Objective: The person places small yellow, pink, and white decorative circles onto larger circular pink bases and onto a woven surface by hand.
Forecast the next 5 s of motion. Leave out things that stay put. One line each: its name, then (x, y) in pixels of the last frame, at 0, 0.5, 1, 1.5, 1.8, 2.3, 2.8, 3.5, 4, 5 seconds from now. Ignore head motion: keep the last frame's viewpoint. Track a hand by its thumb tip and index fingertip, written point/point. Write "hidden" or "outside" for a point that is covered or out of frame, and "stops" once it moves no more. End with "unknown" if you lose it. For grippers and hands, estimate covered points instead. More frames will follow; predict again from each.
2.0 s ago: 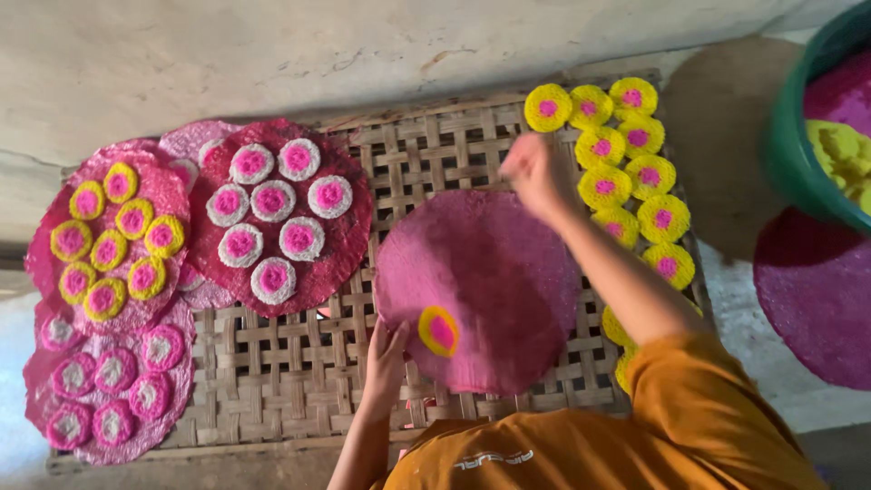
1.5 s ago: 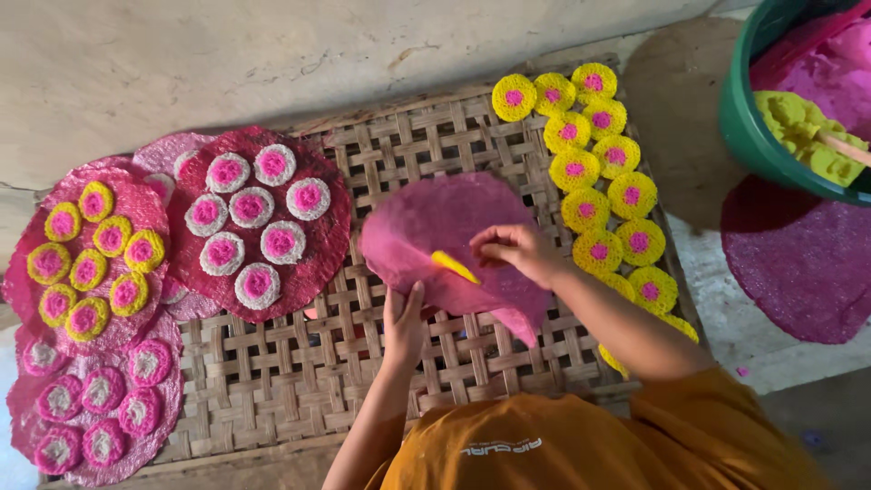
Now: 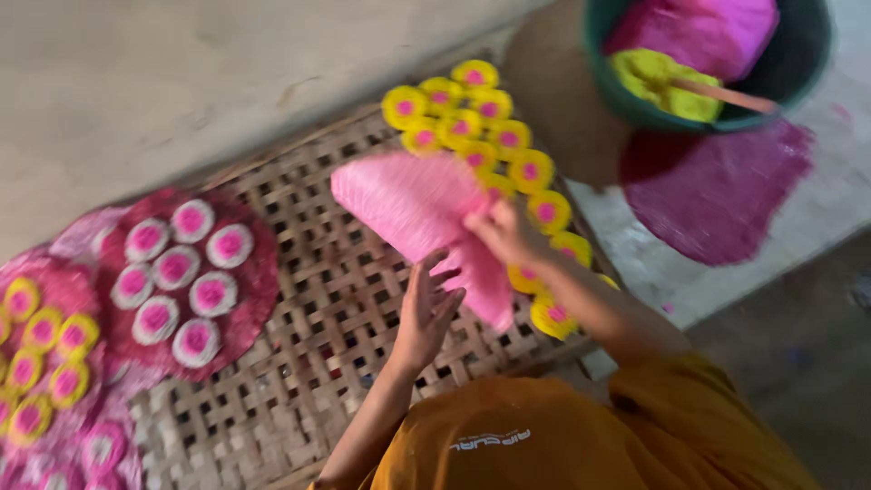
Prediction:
light pink round plastic sheet: (425, 225) (733, 152) (697, 181) (712, 202) (728, 203) (649, 210) stops
dark red printed round sheet: (184, 283) (184, 283) (184, 283) (184, 283) (184, 283) (184, 283) (193, 284) (322, 324) (368, 298) (368, 298)
white disc with pink center: (192, 220) (192, 220) (192, 220) (192, 220) (192, 220) (192, 220) (192, 220) (192, 220) (367, 251) (402, 133)
left hand: (454, 290)/(439, 256) (432, 300)/(426, 280) (439, 310)/(431, 293) (447, 312)/(436, 296) (457, 310)/(445, 292) (326, 343)/(307, 330) (230, 359)/(196, 362) (327, 402)/(320, 389) (355, 274)/(353, 247) (414, 167)/(406, 151)
right hand: (469, 222)/(470, 216) (760, 217)/(772, 205) (726, 185)/(738, 188) (748, 216)/(758, 207) (769, 204)/(805, 199) (536, 237)/(539, 221) (299, 244)/(299, 226) (399, 269)/(399, 251) (380, 267)/(373, 257) (447, 145)/(444, 126)

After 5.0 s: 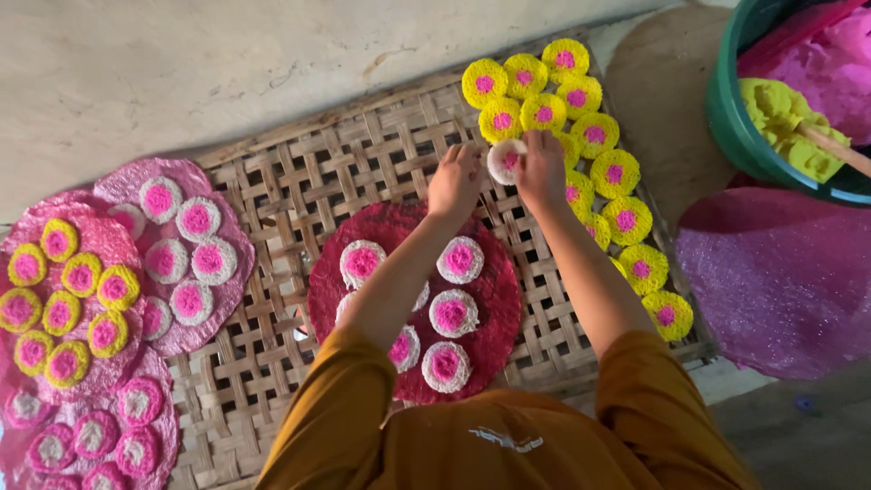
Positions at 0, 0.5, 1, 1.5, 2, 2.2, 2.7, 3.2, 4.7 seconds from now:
dark red printed round sheet: (415, 302) (415, 302) (415, 302) (427, 305) (457, 305) (433, 292) (387, 291) (407, 291) (400, 276)
white disc with pink center: (508, 161) (486, 183) stops
white disc with pink center: (460, 259) (459, 253) (512, 260) (515, 206) (502, 217) stops
white disc with pink center: (362, 263) (362, 263) (362, 263) (362, 263) (433, 259) (441, 245) (515, 225) (533, 228) (533, 228)
white disc with pink center: (418, 293) (418, 293) (418, 293) (418, 293) (418, 293) (418, 293) (418, 293) (429, 291) (546, 267)
white disc with pink center: (346, 309) (346, 309) (346, 309) (346, 309) (346, 309) (346, 309) (346, 309) hidden (520, 304)
left hand: (480, 173)/(475, 155) (446, 266)/(441, 250) (445, 289)/(435, 268) (347, 265)/(326, 246) (393, 260)/(404, 259) (347, 269)/(362, 262) (302, 316)/(301, 312) (358, 309)/(365, 298) (329, 299)/(344, 283)
right hand: (522, 158)/(525, 138) (472, 271)/(474, 262) (523, 251)/(518, 244) (526, 196)/(534, 181) (427, 270)/(432, 248) (456, 248)/(454, 239) (531, 219)/(536, 206) (447, 289)/(446, 277) (536, 294)/(537, 286)

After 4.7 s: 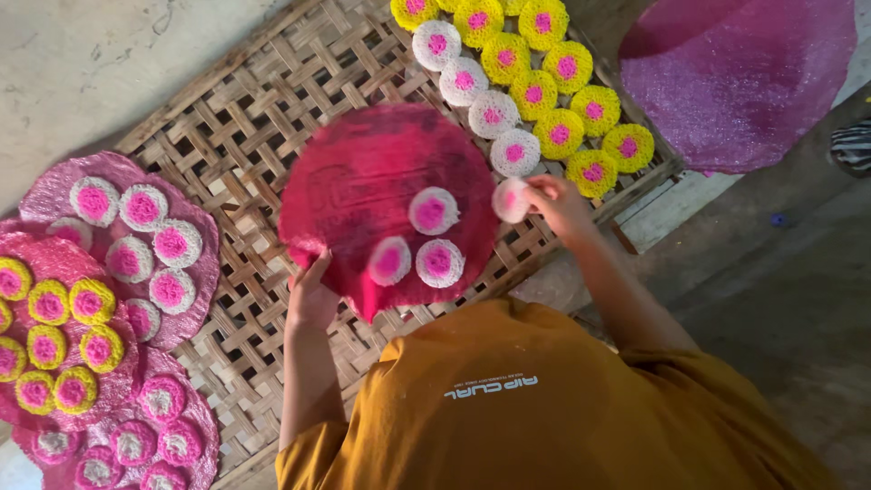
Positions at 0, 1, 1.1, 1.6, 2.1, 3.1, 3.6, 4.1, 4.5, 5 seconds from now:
dark red printed round sheet: (388, 208) (396, 198) (379, 199) (367, 211) (334, 198) (342, 206) (326, 173) (338, 216) (346, 207) (517, 38)
white disc with pink center: (512, 200) (560, 166) stops
white disc with pink center: (389, 260) (518, 218) (545, 223) (557, 216) (597, 186) stops
white disc with pink center: (438, 263) (438, 263) (438, 263) (438, 263) (412, 185) outside outside stops
white disc with pink center: (433, 211) (433, 211) (433, 211) (433, 211) (433, 211) (433, 211) (385, 143) (406, 28) (411, 10) (411, 10)
left hand: (325, 252)/(336, 236) (366, 266)/(366, 252) (333, 266)/(332, 247) (360, 293)/(356, 280) (337, 263)/(340, 243) (351, 264)/(350, 264) (347, 218)/(357, 207) (325, 282)/(328, 273) (344, 250)/(339, 244) (467, 161)/(427, 108)
right hand: (525, 191)/(523, 184) (525, 227)/(524, 221) (551, 226)/(556, 228) (525, 219)/(534, 198) (436, 194)/(428, 187) (391, 7)/outside (382, 151)/(380, 156) (417, 27)/(411, 15) (394, 53)/(384, 30) outside

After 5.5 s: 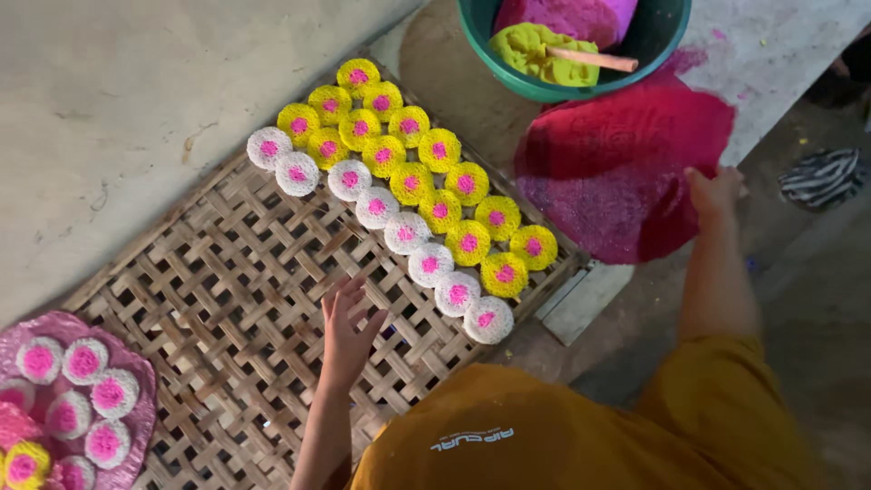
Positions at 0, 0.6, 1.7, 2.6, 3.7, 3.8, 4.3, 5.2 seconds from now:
light pink round plastic sheet: (685, 175) (758, 188) hidden hidden hidden hidden outside outside
dark red printed round sheet: (629, 166) (829, 176) hidden hidden hidden hidden hidden hidden
shiny crimson round sheet: (19, 446) (19, 446) (19, 446) (63, 457) (244, 358) (237, 360) (267, 358) (267, 358)
yellow disc with pink center: (23, 467) (23, 467) (23, 467) (23, 467) (23, 467) (23, 467) (343, 248) (348, 145)
yellow disc with pink center: outside outside outside outside outside outside outside (309, 247)
left hand: (385, 314)/(362, 281) (398, 306)/(374, 276) (251, 431)/(223, 431) (111, 405)/(117, 410) (298, 343)/(277, 348) (302, 343)/(279, 346) (297, 301)/(274, 292) (331, 254)/(308, 242)
right hand: (687, 162)/(704, 154) (831, 76)/(849, 66) (461, 132)/(457, 117) (399, 318)/(392, 316) (408, 304)/(404, 304) (403, 306)/(400, 307) (372, 236)/(372, 230) (347, 227)/(342, 229)

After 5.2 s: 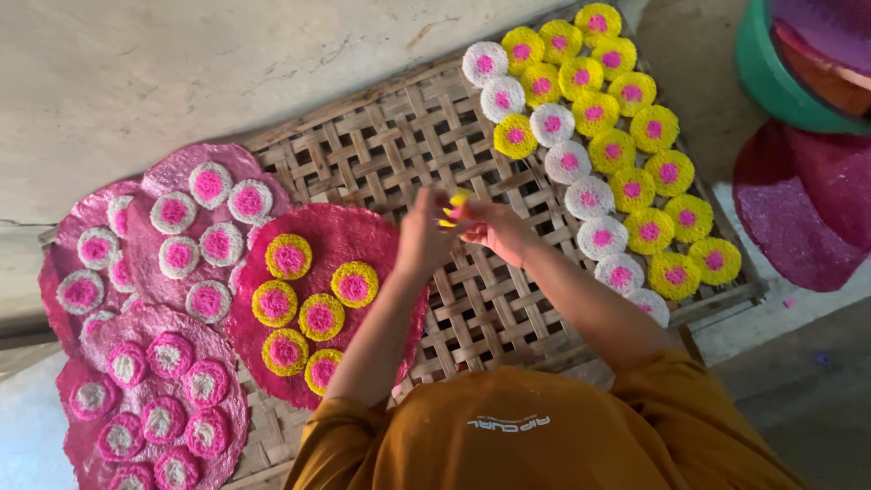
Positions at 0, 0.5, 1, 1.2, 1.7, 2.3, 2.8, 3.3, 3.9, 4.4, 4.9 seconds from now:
yellow disc with pink center: (455, 210) (524, 166) (534, 153) stops
yellow disc with pink center: (354, 284) (354, 284) (368, 269) (404, 270) (538, 194) (554, 188) stops
yellow disc with pink center: (287, 257) (287, 257) (287, 257) (287, 257) (309, 230) (411, 216) (571, 223) stops
yellow disc with pink center: (320, 317) (320, 317) (320, 317) (320, 317) (320, 317) (320, 317) (320, 317) (347, 297) (397, 301) (548, 263) (571, 262)
yellow disc with pink center: (383, 339) (383, 339) (383, 339) (383, 339) (383, 339) (383, 339) (383, 339) (383, 339) (383, 339) (372, 352) (426, 318)
yellow disc with pink center: (274, 302) (274, 302) (274, 302) (274, 302) (274, 302) (274, 302) (313, 262) (321, 276) stops
left hand: (457, 222)/(441, 201) (490, 194)/(485, 171) (364, 269)/(356, 256) (409, 272)/(398, 259) (344, 232)/(308, 223) (423, 240)/(409, 229) (364, 262)/(342, 234) (338, 298)/(333, 277) (399, 315)/(390, 296) (373, 361)/(360, 326) (440, 332)/(429, 317)
right hand: (476, 200)/(467, 199) (528, 165)/(534, 147) (472, 235)/(474, 226) (450, 265)/(438, 266) (542, 189)/(550, 173) (499, 233)/(495, 225) (573, 224)/(583, 212) (545, 240)/(558, 226) (457, 317)/(446, 315) (558, 268)/(564, 256) (535, 292)/(529, 280)

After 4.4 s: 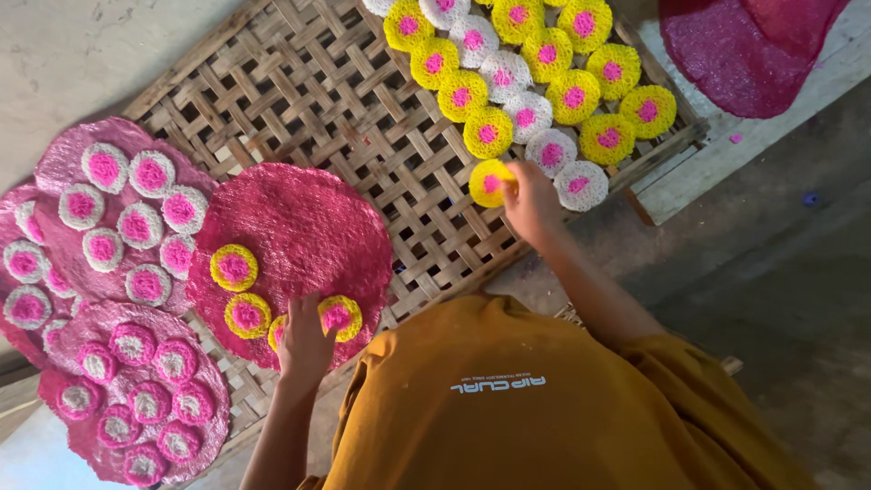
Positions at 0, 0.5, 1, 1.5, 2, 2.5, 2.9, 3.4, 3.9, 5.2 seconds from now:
shiny crimson round sheet: (290, 263) (290, 263) (290, 263) (290, 263) (290, 263) (290, 263) (290, 263) (290, 263) (290, 263) (344, 204)
yellow disc with pink center: (491, 182) (516, 175) (516, 175) (516, 175) (516, 175) (516, 175) (516, 175) (516, 175) (516, 175) hidden
yellow disc with pink center: (338, 318) (382, 272) (535, 207) (560, 216) (560, 216) (560, 216) (560, 216) (560, 216) hidden hidden
yellow disc with pink center: (233, 268) (233, 268) (243, 257) (240, 252) (327, 189) outside outside stops
yellow disc with pink center: (246, 316) (246, 316) (246, 316) (246, 316) (246, 316) (246, 316) (269, 238) (324, 53) outside (344, 3)
yellow disc with pink center: (279, 333) (279, 333) (279, 333) (279, 333) (279, 333) (279, 333) (279, 333) (279, 333) (301, 241) (371, 43)
left hand: (340, 327)/(317, 297) (395, 283)/(381, 271) (289, 244)/(245, 235) (257, 244)/(207, 255) (343, 206)/(300, 182) (282, 295)/(252, 290) (309, 255)/(281, 257) (316, 190)/(284, 172) (313, 247)/(286, 240) (318, 276)/(278, 250)
right hand: (505, 184)/(509, 169) (481, 217)/(474, 206) (546, 201)/(548, 178) (482, 201)/(481, 182) (351, 181)/(346, 179) outside outside (354, 57)/(350, 53) outside (359, 118)/(353, 80)

